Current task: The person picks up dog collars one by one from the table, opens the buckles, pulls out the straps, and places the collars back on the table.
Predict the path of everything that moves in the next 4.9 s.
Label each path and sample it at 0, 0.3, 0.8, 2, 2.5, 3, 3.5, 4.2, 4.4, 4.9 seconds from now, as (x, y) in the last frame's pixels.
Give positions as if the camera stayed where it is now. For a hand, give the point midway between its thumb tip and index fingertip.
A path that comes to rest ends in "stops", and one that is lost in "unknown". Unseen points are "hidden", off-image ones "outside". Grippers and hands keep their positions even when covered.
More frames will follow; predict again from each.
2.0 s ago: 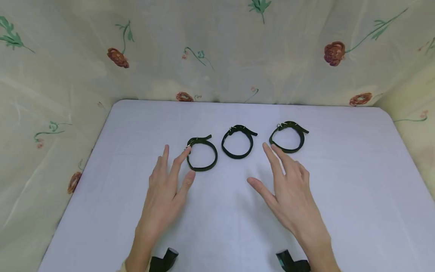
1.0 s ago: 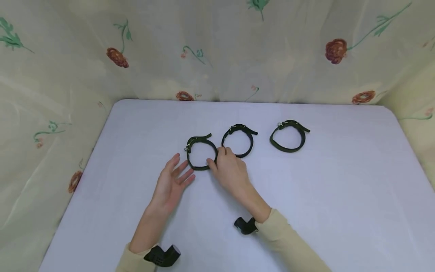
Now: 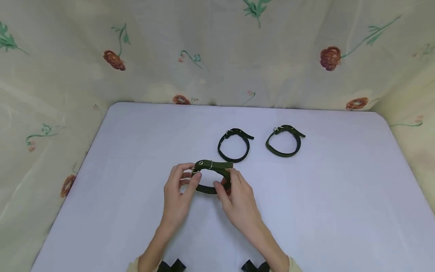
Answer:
green dog collar: (211, 176) (212, 181) (213, 195) (216, 190) (215, 189) (215, 187) (216, 189) (213, 190) stops
left hand: (209, 167) (210, 170) (217, 179) (221, 182) (213, 177) (218, 177) (225, 183) (223, 182) stops
right hand: (226, 175) (228, 173) (224, 180) (222, 184) (224, 182) (229, 178) (229, 181) (224, 182) (222, 184) (221, 188)

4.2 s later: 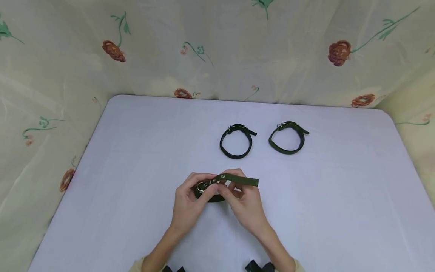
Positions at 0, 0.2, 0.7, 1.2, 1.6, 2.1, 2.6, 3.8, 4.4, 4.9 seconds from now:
green dog collar: (216, 187) (216, 187) (216, 190) (222, 183) (221, 185) (221, 186) (219, 185) (217, 188) (235, 175) (237, 170)
left hand: (225, 179) (225, 178) (223, 176) (222, 173) (222, 175) (223, 175) (221, 174) (218, 171) (182, 162) (181, 158)
right hand: (226, 179) (225, 182) (223, 186) (235, 173) (234, 175) (239, 173) (240, 173) (239, 173) (310, 149) (313, 151)

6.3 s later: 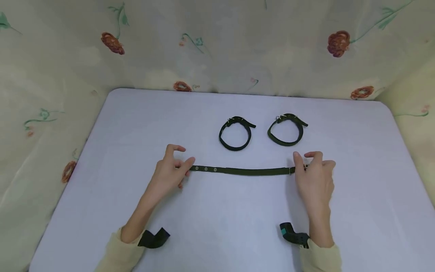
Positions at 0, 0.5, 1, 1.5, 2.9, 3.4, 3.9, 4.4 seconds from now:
black dog collar: (235, 133) (235, 133) (235, 133) (235, 141) (234, 178) (234, 177) (236, 178) (232, 179)
left hand: (200, 153) (225, 124) (233, 122) (228, 131) (235, 167) (235, 167) (234, 168) (232, 168)
right hand: (302, 154) (267, 135) (255, 134) (255, 138) (241, 165) (243, 167) (242, 167) (240, 171)

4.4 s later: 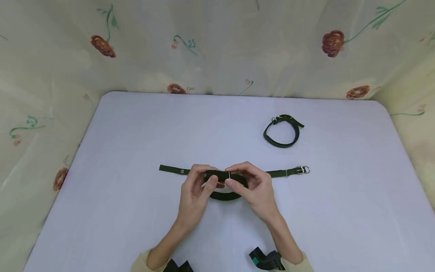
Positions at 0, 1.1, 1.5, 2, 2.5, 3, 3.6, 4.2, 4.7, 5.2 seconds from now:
black dog collar: (226, 184) (223, 185) (227, 183) (223, 182) (225, 187) (224, 186) (231, 176) (231, 179) stops
left hand: (226, 172) (231, 174) (235, 176) (229, 174) (229, 174) (227, 171) (227, 170) (228, 171) (229, 172) (226, 170)
right hand: (235, 174) (233, 171) (239, 170) (233, 172) (231, 176) (232, 175) (242, 166) (245, 164) (246, 164) (252, 160)

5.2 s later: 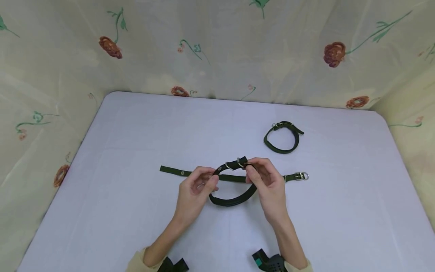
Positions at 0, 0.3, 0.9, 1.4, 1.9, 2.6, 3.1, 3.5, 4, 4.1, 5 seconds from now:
black dog collar: (233, 183) (227, 187) (238, 196) (244, 180) (236, 189) stops
left hand: (226, 173) (226, 173) (215, 166) (186, 163) (184, 179) (181, 177) (186, 167) (189, 168) (191, 169) (191, 169) (260, 135)
right hand: (252, 164) (242, 169) (284, 153) (322, 165) (302, 181) (304, 182) (298, 173) (294, 172) (298, 176) (298, 176) (303, 137)

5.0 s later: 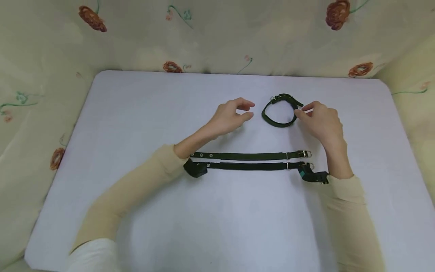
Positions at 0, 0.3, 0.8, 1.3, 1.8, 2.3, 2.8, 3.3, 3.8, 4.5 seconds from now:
green dog collar: (281, 110) (281, 111) (270, 114) (242, 140) (226, 153) (225, 156) (229, 164) (229, 164) (231, 162) (226, 162)
left hand: (258, 112) (271, 109) (254, 113) (230, 138) (220, 141) (226, 148) (229, 151) (230, 152) (221, 147) (231, 158)
right hand: (302, 113) (298, 117) (290, 116) (262, 138) (245, 148) (235, 149) (232, 153) (233, 154) (238, 151) (233, 155)

